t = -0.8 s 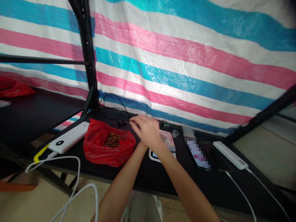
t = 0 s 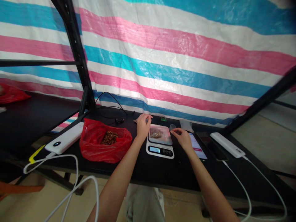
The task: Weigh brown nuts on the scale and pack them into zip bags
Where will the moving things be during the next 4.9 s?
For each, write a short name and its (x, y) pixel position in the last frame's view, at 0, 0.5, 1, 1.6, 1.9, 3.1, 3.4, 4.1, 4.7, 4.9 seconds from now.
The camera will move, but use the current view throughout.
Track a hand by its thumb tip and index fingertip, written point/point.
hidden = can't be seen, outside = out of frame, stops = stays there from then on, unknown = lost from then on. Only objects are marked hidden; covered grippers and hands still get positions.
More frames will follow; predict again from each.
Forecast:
small clear zip bag of brown nuts: (156, 133) (156, 133) (153, 131) (156, 133) (157, 132) (155, 132) (155, 132) (152, 132) (154, 129) (156, 125)
right hand: (172, 131)/(172, 132) (112, 133)/(107, 132) (152, 119)/(148, 116) (167, 133)/(165, 132) (166, 132)/(163, 129) (171, 124)/(170, 124) (123, 126)/(122, 126) (151, 120)/(150, 119) (162, 125)/(161, 126) (163, 121)/(162, 121)

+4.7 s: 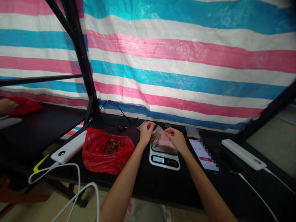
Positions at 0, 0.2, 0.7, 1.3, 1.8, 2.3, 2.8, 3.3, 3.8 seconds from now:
small clear zip bag of brown nuts: (157, 136) (159, 133) (161, 135) (162, 136) (164, 138) stops
left hand: (154, 124)/(156, 125) (158, 125)/(159, 122) (160, 125)/(159, 126) (158, 125)/(159, 127) (162, 128)/(162, 128) (163, 129)/(163, 130) (165, 130)/(165, 133) (161, 128)/(163, 130) (162, 128)/(165, 130)

